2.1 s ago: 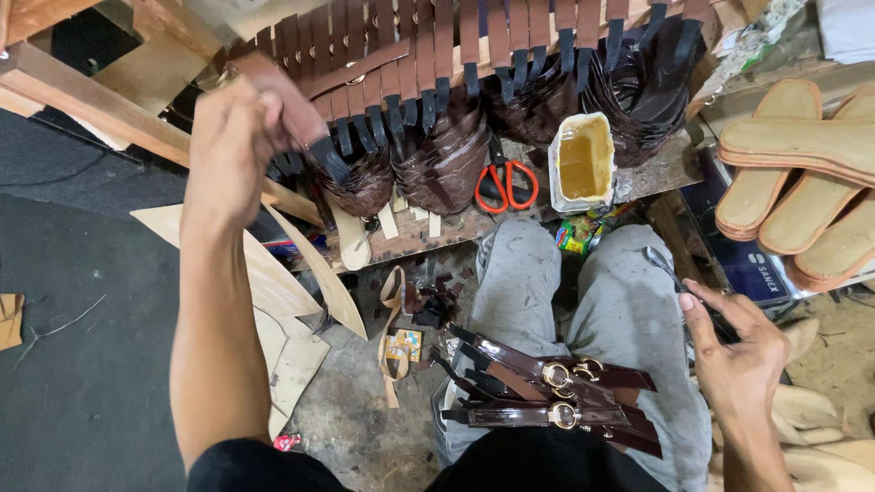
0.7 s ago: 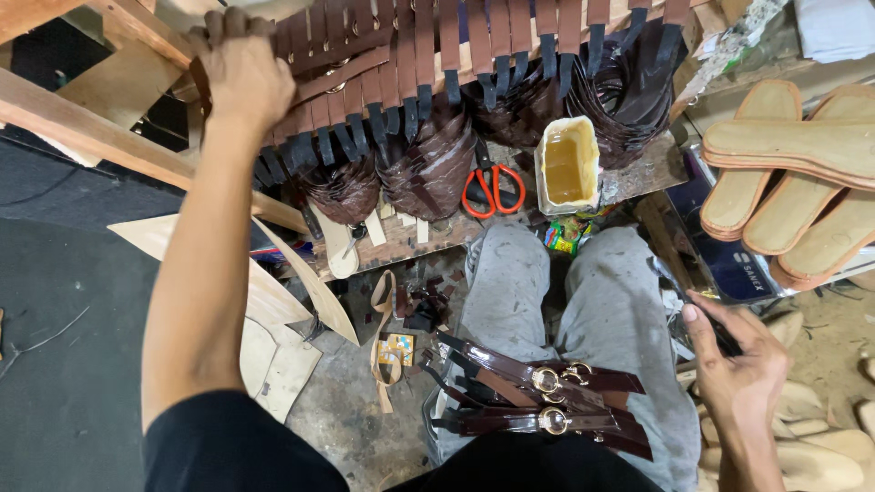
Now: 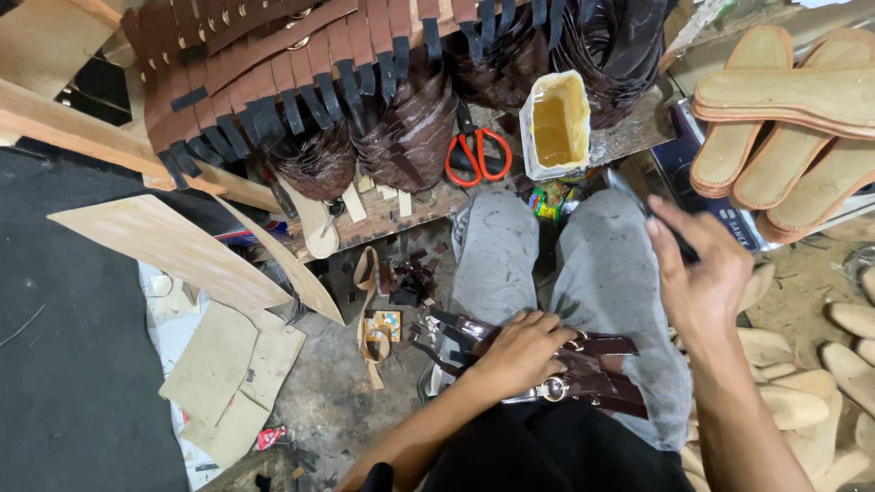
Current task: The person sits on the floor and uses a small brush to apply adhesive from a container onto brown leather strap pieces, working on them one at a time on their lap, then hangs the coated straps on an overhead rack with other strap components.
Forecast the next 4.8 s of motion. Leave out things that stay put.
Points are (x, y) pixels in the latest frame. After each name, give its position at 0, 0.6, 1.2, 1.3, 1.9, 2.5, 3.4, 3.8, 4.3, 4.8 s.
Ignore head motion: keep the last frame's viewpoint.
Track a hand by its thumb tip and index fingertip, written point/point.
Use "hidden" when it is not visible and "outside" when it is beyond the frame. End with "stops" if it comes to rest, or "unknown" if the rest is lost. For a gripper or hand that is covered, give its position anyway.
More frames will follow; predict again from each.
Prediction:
small black glue brush: (651, 216) (568, 135) (618, 238) (579, 259) (562, 248) (570, 241) (562, 292) (576, 255) (545, 271) (553, 269)
brown strap with gold ring: (547, 342) (526, 321) (486, 303) (497, 299) (497, 301) (500, 302) (460, 266) (452, 259) (428, 257) (414, 258)
left hand: (562, 367)/(573, 338) (525, 323)/(546, 291) (478, 275)/(492, 246) (496, 270)/(514, 252) (519, 291)/(517, 245) (515, 298)/(508, 246) (453, 262)/(458, 230) (477, 261)/(484, 254) (451, 259)/(457, 254) (445, 253)/(450, 246)
right hand: (650, 222)/(657, 204) (583, 138)/(588, 135) (613, 239)/(616, 218) (593, 267)/(592, 242) (580, 259)/(581, 239) (580, 251)/(584, 225) (542, 320)/(541, 303) (564, 269)/(567, 242) (555, 281)/(553, 257) (573, 282)/(575, 258)

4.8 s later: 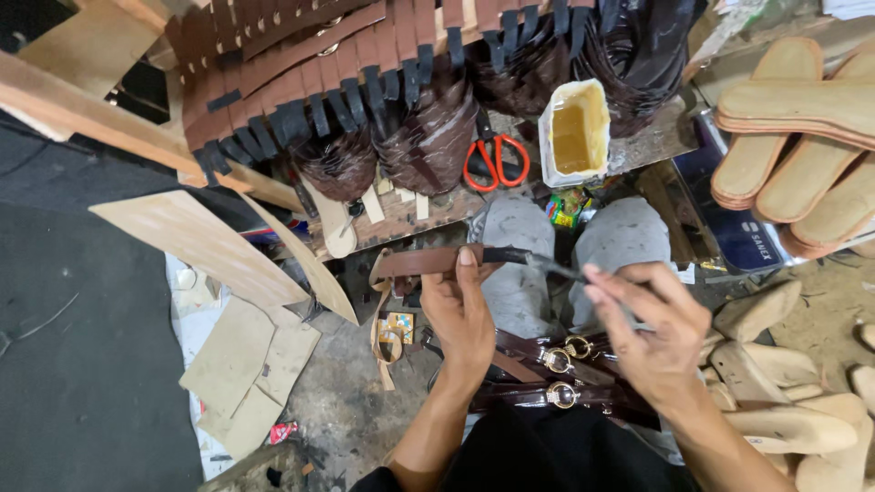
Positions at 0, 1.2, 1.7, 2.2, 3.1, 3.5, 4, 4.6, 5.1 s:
small black glue brush: (574, 276) (570, 285) (568, 266) (561, 286) (643, 269) (683, 283) (688, 286) (660, 277) (641, 265)
brown strap with gold ring: (435, 260) (431, 263) (435, 258) (429, 263) (250, 55) outside (185, 54) (187, 96) hidden
left hand: (465, 256)/(470, 250) (459, 258)/(461, 252) (458, 256)/(460, 250) (455, 259)/(458, 254) (264, 93)/(264, 49) outside (251, 23)/outside (555, 354)/(574, 332) (590, 365)/(590, 353)
right hand: (594, 290)/(596, 266) (588, 290)/(590, 268) (583, 281)/(585, 263) (572, 293)/(574, 273) (642, 276)/(649, 255) (684, 292)/(691, 277) (690, 296)/(702, 282) (662, 284)/(669, 263) (643, 273)/(649, 252)

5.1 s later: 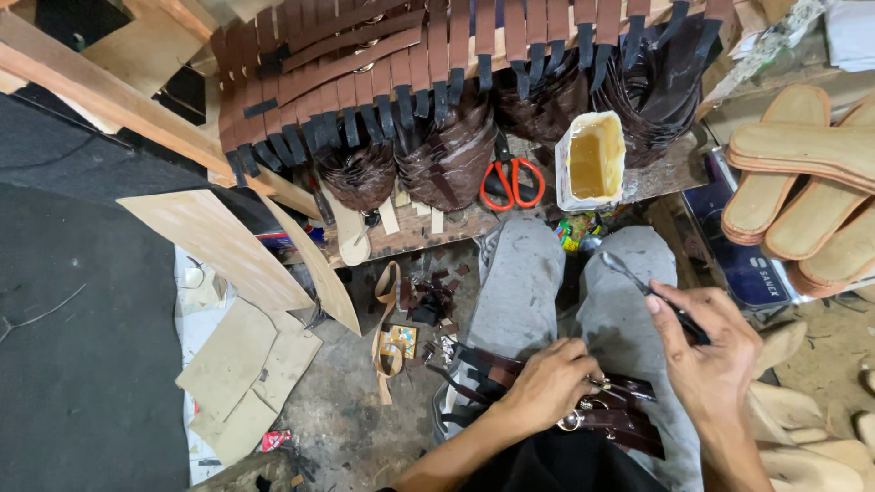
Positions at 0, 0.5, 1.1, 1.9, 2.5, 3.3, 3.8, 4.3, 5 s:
small black glue brush: (652, 294) (676, 267) (621, 185) (643, 236) (603, 261) (600, 259) (602, 288) (593, 302) (579, 293)
brown strap with gold ring: (596, 381) (585, 338) (517, 304) (505, 313) (516, 323) (519, 330) (490, 276) (511, 293) (446, 285)
left hand: (595, 391)/(596, 379) (592, 350)/(592, 336) (516, 309)/(525, 270) (515, 287)/(517, 267) (529, 310)/(530, 264) (531, 317)/(532, 266) (478, 266)/(472, 257) (543, 303)/(547, 293) (475, 285)/(488, 278)
right hand: (654, 302)/(660, 281) (681, 284)/(691, 264) (625, 196)/(631, 184) (644, 248)/(648, 225) (607, 285)/(609, 261) (612, 285)/(616, 262) (582, 316)/(582, 274) (571, 316)/(578, 300) (591, 302)/(592, 280)

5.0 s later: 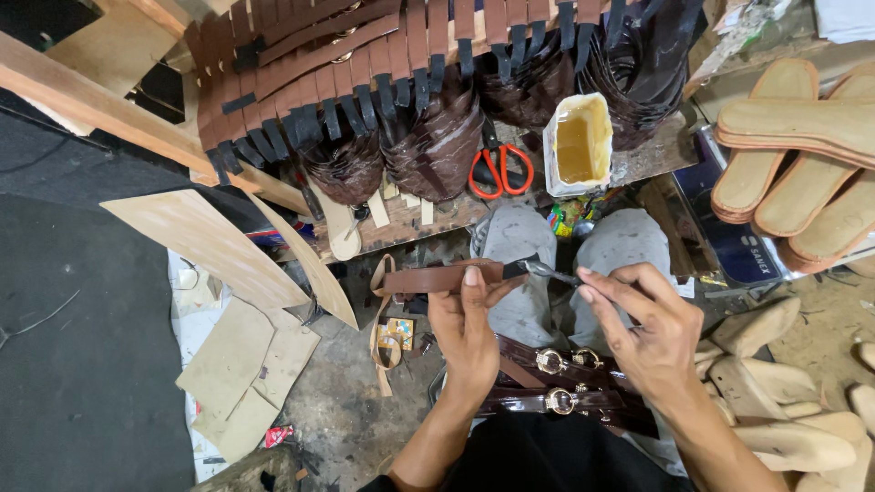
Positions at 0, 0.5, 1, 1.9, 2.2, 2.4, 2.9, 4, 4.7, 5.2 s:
small black glue brush: (574, 280) (597, 281) (598, 288) (572, 285) (582, 291) (578, 292) (617, 271) (700, 283) (664, 187) (595, 157)
brown strap with gold ring: (437, 279) (434, 275) (428, 277) (439, 276) (432, 276) (431, 273) (434, 203) (484, 8) stops
brown strap with gold ring: (550, 361) (550, 361) (550, 361) (550, 361) (550, 361) (550, 361) (550, 361) (550, 361) (555, 356) (468, 312)
left hand: (469, 277)/(482, 268) (465, 269)/(474, 262) (459, 274)/(466, 270) (474, 271)/(483, 269) (471, 269)/(478, 266) (466, 265)/(473, 262) (451, 242)/(437, 211) (503, 200)/(517, 179) (570, 351)/(575, 339) (486, 315)/(478, 300)
right hand: (586, 289)/(586, 267) (612, 290)/(618, 270) (610, 297)/(616, 277) (590, 299)/(596, 281) (594, 294)/(600, 276) (590, 297)/(592, 275) (618, 280)/(620, 264) (705, 299)/(712, 286) (663, 203)/(678, 188) (605, 153)/(607, 155)

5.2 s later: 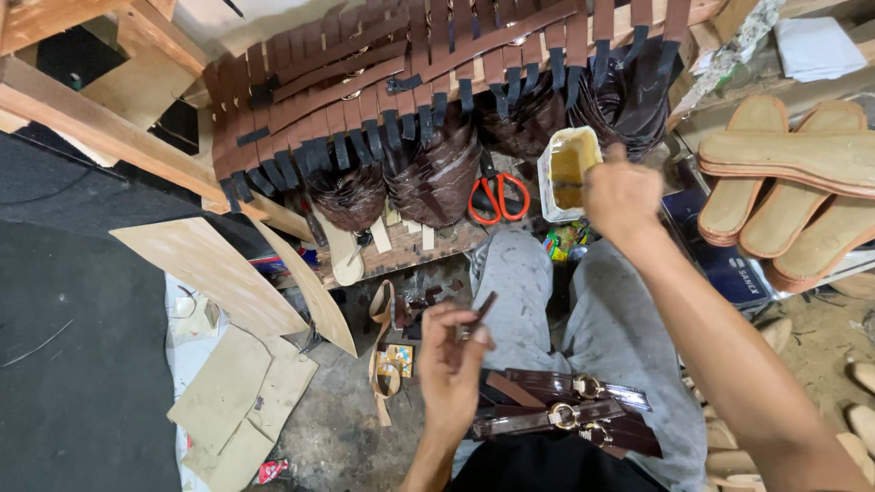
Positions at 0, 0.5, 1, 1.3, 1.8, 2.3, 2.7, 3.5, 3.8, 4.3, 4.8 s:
small black glue brush: (582, 184) (587, 293) (583, 278) (595, 290) (592, 287) (582, 283) (570, 314) (585, 325) (586, 311) (559, 309) (569, 297)
brown strap with gold ring: (465, 332) (509, 347) (511, 350) (510, 357) (514, 354) (511, 353) (512, 349) (497, 315) (464, 308) (441, 307) (440, 305)
left hand: (482, 336)/(474, 321) (518, 318)/(515, 297) (526, 327)/(521, 295) (528, 328)/(526, 293) (529, 336)/(525, 303) (527, 335)/(518, 294) (527, 335)/(518, 294) (555, 335)/(556, 315) (514, 308)/(521, 308) (475, 298)/(488, 296) (476, 293)/(491, 301)
right hand: (592, 181)/(594, 183) (601, 307)/(603, 283) (597, 302)/(600, 280) (597, 304)/(599, 284) (605, 309)/(607, 287) (600, 305)/(601, 288) (592, 313)/(592, 293) (566, 346)/(566, 329) (571, 325)/(574, 306) (575, 317)/(577, 300) (576, 310)/(581, 289)

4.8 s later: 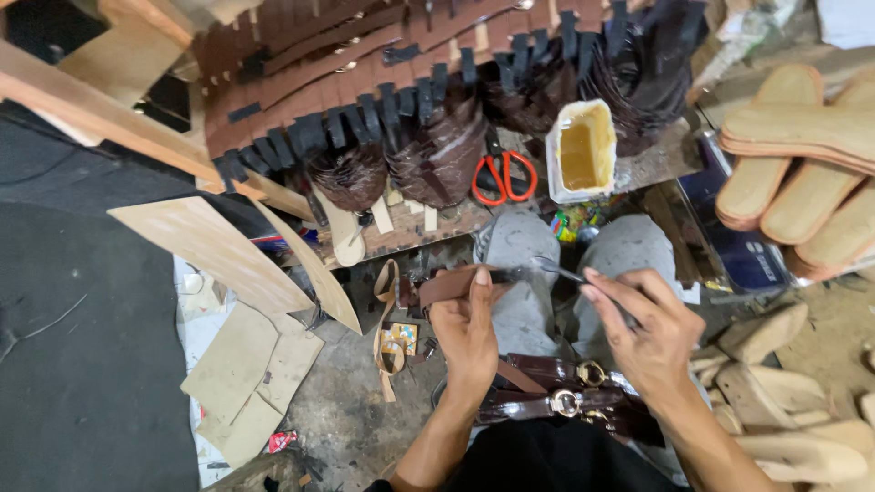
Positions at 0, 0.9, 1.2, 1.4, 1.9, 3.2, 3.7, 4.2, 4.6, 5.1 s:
small black glue brush: (580, 279) (574, 278) (572, 280) (610, 275) (670, 277) (689, 276) (664, 230) (607, 154) (610, 151) (636, 258)
brown strap with gold ring: (446, 286) (440, 284) (441, 281) (417, 259) (417, 10) outside outside outside outside hidden
brown strap with gold ring: (589, 374) (589, 374) (589, 374) (589, 374) (589, 374) (582, 377) (556, 293) (505, 306) (491, 299) (520, 317)
left hand: (483, 273)/(498, 282) (474, 274)/(481, 275) (476, 275)/(477, 269) (457, 257)/(450, 251) (422, 37)/outside (558, 380)/(570, 368) (535, 309)/(537, 295) (505, 314)/(519, 307) (498, 312)/(500, 291) (531, 305)/(521, 268)
right hand: (586, 292)/(593, 271) (582, 290)/(588, 269) (583, 290)/(587, 271) (608, 284)/(613, 265) (671, 290)/(678, 275) (693, 288)/(700, 273) (661, 238)/(677, 215) (614, 161)/(620, 152) (629, 157)/(634, 156) (638, 265)/(644, 244)

